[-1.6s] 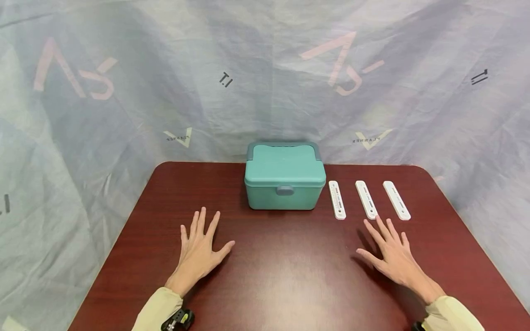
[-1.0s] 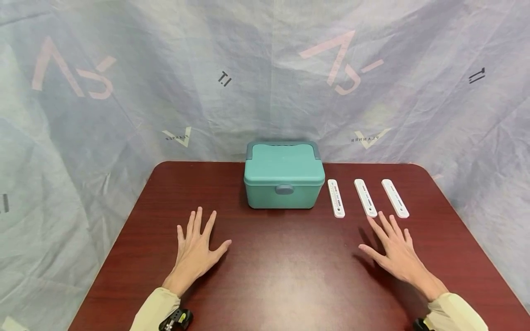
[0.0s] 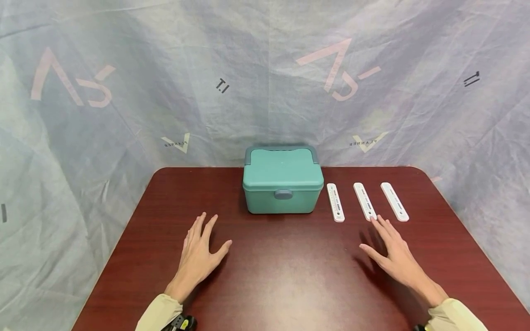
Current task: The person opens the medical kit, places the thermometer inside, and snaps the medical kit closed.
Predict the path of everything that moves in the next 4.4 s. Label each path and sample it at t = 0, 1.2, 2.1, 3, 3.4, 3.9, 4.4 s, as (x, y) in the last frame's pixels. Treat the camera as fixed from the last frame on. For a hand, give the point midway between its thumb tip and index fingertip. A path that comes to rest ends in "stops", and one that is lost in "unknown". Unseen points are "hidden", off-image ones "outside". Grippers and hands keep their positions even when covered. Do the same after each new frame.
left hand: (224, 229) (240, 222) (252, 213) (262, 205) (267, 202) (273, 200) (277, 197)
right hand: (367, 232) (361, 218) (352, 203) (338, 190) (332, 186) (325, 182) (315, 181)

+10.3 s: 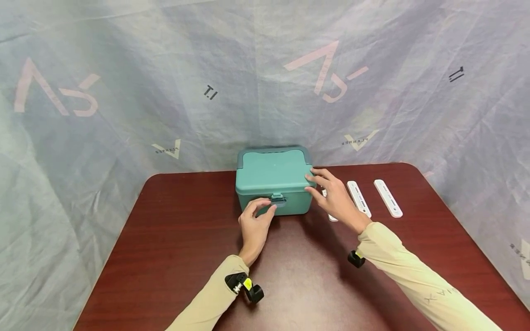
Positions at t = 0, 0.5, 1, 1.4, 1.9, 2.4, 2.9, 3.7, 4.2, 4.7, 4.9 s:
left hand: (274, 205) (271, 204) (251, 201) (241, 196) (240, 189) (243, 189) (242, 189) (242, 185) (241, 183) stops

